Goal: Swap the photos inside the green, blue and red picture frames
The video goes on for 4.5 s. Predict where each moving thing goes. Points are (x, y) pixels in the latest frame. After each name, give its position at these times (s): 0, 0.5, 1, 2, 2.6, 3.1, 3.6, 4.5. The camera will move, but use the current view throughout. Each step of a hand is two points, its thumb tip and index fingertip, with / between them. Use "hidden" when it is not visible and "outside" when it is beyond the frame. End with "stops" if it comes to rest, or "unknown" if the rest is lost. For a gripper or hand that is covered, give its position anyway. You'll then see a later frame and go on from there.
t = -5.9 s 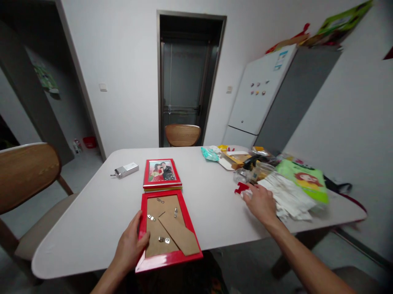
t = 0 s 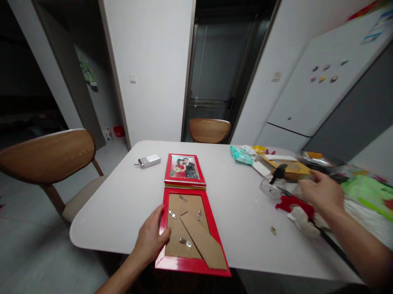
red picture frame (purple wedding portrait): (190, 229) (178, 237) (179, 238) (182, 236) (185, 242) (187, 236) (194, 238) (203, 233)
brown backing board with stand: (190, 227) (182, 228) (183, 229) (184, 228) (185, 226) (138, 216) (131, 220) (121, 228)
purple wedding photo with cream back: hidden hidden hidden hidden hidden (189, 225) (196, 227) (164, 222)
left hand: (166, 226)/(164, 205) (169, 244)/(168, 218) (170, 244)/(170, 218) (165, 228)/(169, 208) (169, 224)/(169, 208) (127, 208)/(130, 210) (124, 213)/(122, 200) (144, 236)/(144, 214)
right hand: (295, 178)/(296, 172) (182, 244)/(178, 243) (196, 224)/(192, 220) (184, 206)/(183, 201) (195, 230)/(194, 221) (204, 223)/(206, 212) (215, 224)/(215, 205) (224, 223)/(222, 210)

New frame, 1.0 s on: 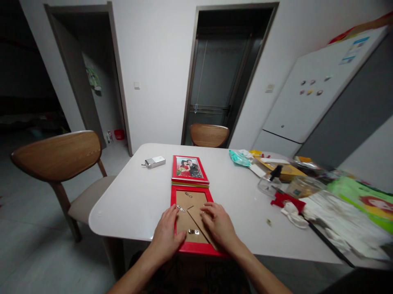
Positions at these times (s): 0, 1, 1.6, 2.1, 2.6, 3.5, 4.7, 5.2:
red picture frame (purple wedding portrait): (194, 218) (195, 219) (199, 221) (199, 219) (204, 221) (211, 219) (209, 222) (209, 222)
brown backing board with stand: (193, 216) (193, 217) (195, 214) (154, 206) (147, 211) stops
purple wedding photo with cream back: hidden hidden hidden (196, 217) (203, 218) (177, 211) (173, 198) (206, 207)
left hand: (181, 231)/(180, 209) (175, 219)/(179, 202) (180, 214)/(179, 201) (144, 199)/(144, 203) (139, 205)/(136, 194) (161, 222)/(160, 203) (165, 214)/(173, 201) (191, 218)/(188, 205)
right hand: (203, 214)/(199, 212) (192, 200)/(190, 196) (203, 219)/(201, 212) (210, 214)/(211, 205) (220, 214)/(219, 199) (227, 214)/(225, 204) (202, 214)/(197, 206) (219, 202)/(215, 197)

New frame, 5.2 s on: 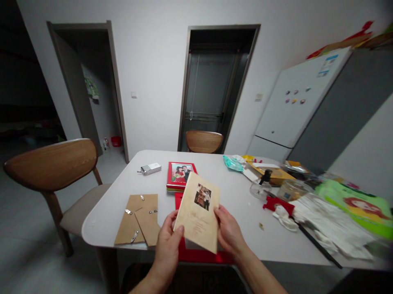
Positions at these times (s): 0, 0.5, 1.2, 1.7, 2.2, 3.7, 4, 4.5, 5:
brown backing board with stand: (139, 219) (139, 219) (139, 219) (139, 219) (139, 217) (189, 221) stops
purple wedding photo with cream back: (198, 212) (204, 220) (201, 221) (198, 223) (199, 222) hidden hidden hidden hidden
left hand: (184, 223)/(181, 211) (194, 258)/(195, 233) (195, 264)/(197, 241) (188, 264)/(192, 239) (129, 246)/(133, 228) (186, 263)/(186, 243) (186, 262)/(185, 247) (185, 264)/(184, 245) (185, 264)/(185, 242)
right hand: (212, 207)/(208, 202) (211, 210)/(206, 205) (208, 212)/(213, 214) (206, 216)/(208, 212) (144, 245)/(148, 225) (200, 243)/(194, 235) (192, 254)/(186, 246) (202, 231)/(197, 222) (201, 221)/(201, 222)

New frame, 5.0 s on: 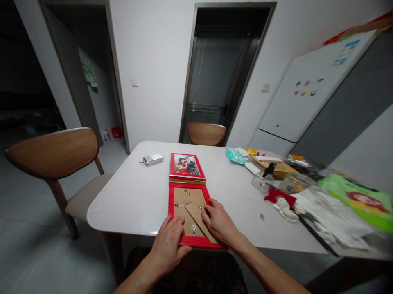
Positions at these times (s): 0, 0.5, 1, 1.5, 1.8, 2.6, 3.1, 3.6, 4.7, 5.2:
red picture frame (purple wedding portrait): (192, 213) (192, 213) (192, 213) (192, 213) (192, 215) (192, 204) (200, 218) (204, 218) (242, 206) (242, 206)
brown backing board with stand: (192, 212) (192, 212) (192, 212) (192, 212) (191, 213) (188, 204) hidden hidden hidden hidden
purple wedding photo with cream back: hidden hidden hidden hidden hidden (197, 202) (202, 215) (206, 216) (243, 203) (243, 203)
red picture frame (red-dress couple portrait): (187, 166) (187, 166) (187, 166) (187, 166) (187, 166) (187, 166) (187, 166) (187, 166) (188, 164) (199, 170)
photo of couple in red dress and dark suit: (187, 165) (187, 165) (187, 165) (187, 165) (187, 165) (187, 165) (187, 165) (187, 165) (188, 163) (198, 169)
left hand: (188, 249)/(188, 229) (186, 249)/(188, 232) (187, 250)/(188, 235) (184, 249)/(187, 227) (183, 250)/(186, 230) (197, 224)/(193, 213) (185, 239)/(177, 214) (189, 251)/(189, 220) (183, 181)/(180, 170) (194, 186)/(191, 173)
right hand: (204, 211)/(203, 211) (178, 207)/(176, 208) (176, 206)/(175, 209) (186, 189)/(187, 191) (188, 186)/(188, 187) (204, 208)/(199, 202) (216, 208)/(215, 198) (225, 215)/(220, 203) (204, 173)/(205, 171) (214, 171)/(216, 165)

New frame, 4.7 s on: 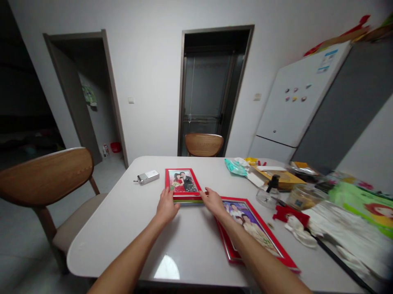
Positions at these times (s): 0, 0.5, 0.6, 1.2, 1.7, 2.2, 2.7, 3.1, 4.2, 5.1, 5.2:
red picture frame (red-dress couple portrait): (183, 183) (193, 193) (196, 208) (183, 253) (180, 250) stops
photo of couple in red dress and dark suit: (183, 182) (192, 192) (195, 205) hidden hidden hidden hidden hidden hidden hidden hidden
left hand: (178, 204)/(175, 190) (188, 213)/(185, 196) (193, 215)/(188, 195) (165, 249)/(158, 220) (157, 249)/(156, 225) (158, 255)/(157, 229) (157, 255)/(156, 229) (157, 254)/(156, 229) (157, 255)/(156, 230) (160, 252)/(157, 231) (161, 251)/(158, 232)
right hand: (201, 192)/(203, 189) (210, 194)/(211, 186) (215, 205)/(219, 190) outside/(150, 278) (161, 293)/(149, 277) (198, 258)/(194, 256) (196, 232)/(193, 231) (163, 237)/(164, 239) (179, 219)/(177, 220) (186, 252)/(181, 235) (187, 250)/(181, 231)

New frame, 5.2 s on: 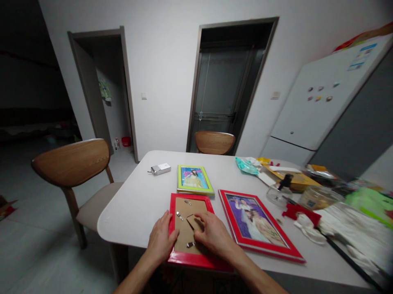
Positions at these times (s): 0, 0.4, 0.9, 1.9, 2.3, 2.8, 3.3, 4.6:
brown backing board with stand: (194, 225) (178, 215) (149, 216) (142, 218) stops
photo of couple in red dress and dark suit: hidden (201, 203) (194, 226) (171, 213) (173, 224) (172, 222) (181, 214) (199, 225)
left hand: (176, 229)/(173, 214) (166, 210)/(166, 213) (141, 213)/(140, 213) (161, 222)/(159, 204) (152, 239)/(154, 223) (167, 251)/(177, 225) (175, 220)/(177, 212) (193, 274)/(195, 237)
right hand: (199, 230)/(194, 215) (189, 220)/(187, 209) (213, 222)/(211, 209) (219, 218)/(218, 205) (217, 223)/(215, 214) (182, 217)/(178, 211) (194, 211)/(188, 208) (208, 219)/(212, 211)

